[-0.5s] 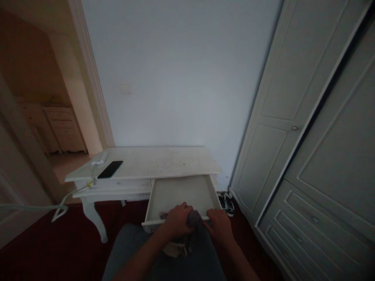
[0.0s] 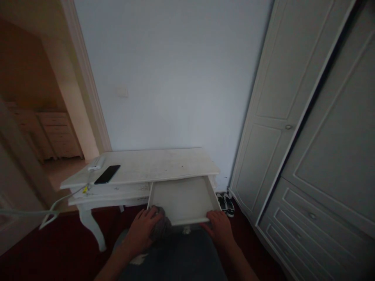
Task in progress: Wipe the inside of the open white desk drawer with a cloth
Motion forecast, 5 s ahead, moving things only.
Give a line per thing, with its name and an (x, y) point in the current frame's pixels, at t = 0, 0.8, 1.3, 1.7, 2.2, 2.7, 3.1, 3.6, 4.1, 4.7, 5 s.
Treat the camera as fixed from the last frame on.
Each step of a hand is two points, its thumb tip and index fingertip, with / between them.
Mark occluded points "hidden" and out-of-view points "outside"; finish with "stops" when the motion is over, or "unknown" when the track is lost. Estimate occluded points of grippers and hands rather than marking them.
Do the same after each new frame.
grey-brown cloth: (159, 227) (153, 223) (157, 201) (144, 217) (206, 227) (151, 230) (178, 225) (180, 229) (182, 224) (161, 226) (177, 223)
left hand: (151, 237)/(163, 220) (154, 230)/(158, 214) (158, 195)/(157, 187) (147, 218)/(144, 211) (202, 242)/(208, 228) (140, 241)/(151, 224) (177, 232)/(178, 215) (173, 231)/(181, 217) (175, 229)/(180, 214) (158, 230)/(164, 215) (174, 228)/(176, 216)

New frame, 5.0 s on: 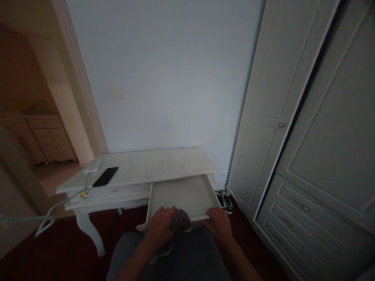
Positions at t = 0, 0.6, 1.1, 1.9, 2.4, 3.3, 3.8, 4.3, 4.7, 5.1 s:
grey-brown cloth: (179, 221) (183, 219) (186, 218) (162, 225) (201, 219) (191, 215) (162, 220) (204, 216) (177, 219) (176, 220)

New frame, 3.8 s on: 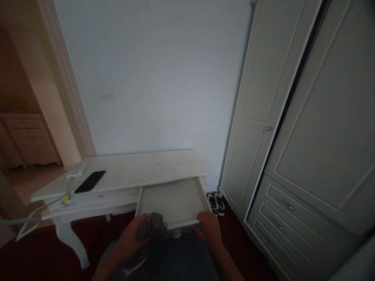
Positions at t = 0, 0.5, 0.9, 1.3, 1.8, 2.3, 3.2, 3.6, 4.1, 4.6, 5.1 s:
grey-brown cloth: (151, 227) (194, 220) (166, 225) (165, 226) (184, 222) (151, 228) (155, 228) (171, 225) (175, 226) (164, 229) (173, 227)
left hand: (152, 235)/(152, 218) (193, 228)/(193, 214) (169, 230)/(168, 216) (166, 230)/(166, 215) (183, 230)/(183, 213) (151, 232)/(151, 220) (155, 231)/(154, 218) (170, 229)/(169, 214) (172, 234)/(173, 217) (161, 234)/(163, 218) (171, 235)/(174, 220)

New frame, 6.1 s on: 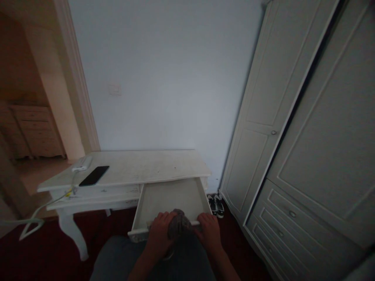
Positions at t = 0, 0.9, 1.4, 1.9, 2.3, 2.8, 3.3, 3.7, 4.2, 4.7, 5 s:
grey-brown cloth: (178, 226) (193, 222) (152, 224) (190, 221) (160, 225) (176, 220) (165, 222) (163, 221) (170, 223) (157, 222) (170, 223)
left hand: (177, 231)/(178, 216) (189, 226)/(188, 213) (157, 226)/(155, 217) (188, 227)/(187, 213) (161, 228)/(159, 214) (178, 224)/(175, 215) (168, 225)/(164, 216) (162, 225)/(159, 215) (170, 227)/(169, 214) (158, 226)/(156, 216) (168, 227)/(167, 213)

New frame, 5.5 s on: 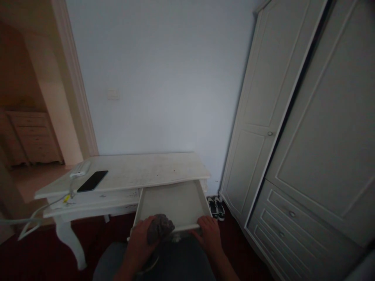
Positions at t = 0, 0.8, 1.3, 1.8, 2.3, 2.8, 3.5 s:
grey-brown cloth: (159, 229) (178, 229) (159, 229) (184, 230) (152, 230) (180, 229) hidden
left hand: (159, 234)/(157, 219) (175, 238)/(176, 219) (157, 233)/(157, 218) (182, 238)/(182, 219) (151, 236)/(151, 219) (177, 238)/(177, 219) unknown

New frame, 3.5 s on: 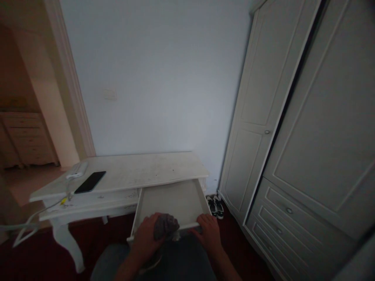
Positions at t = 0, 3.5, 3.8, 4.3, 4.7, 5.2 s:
grey-brown cloth: hidden hidden hidden hidden (152, 229) (170, 228)

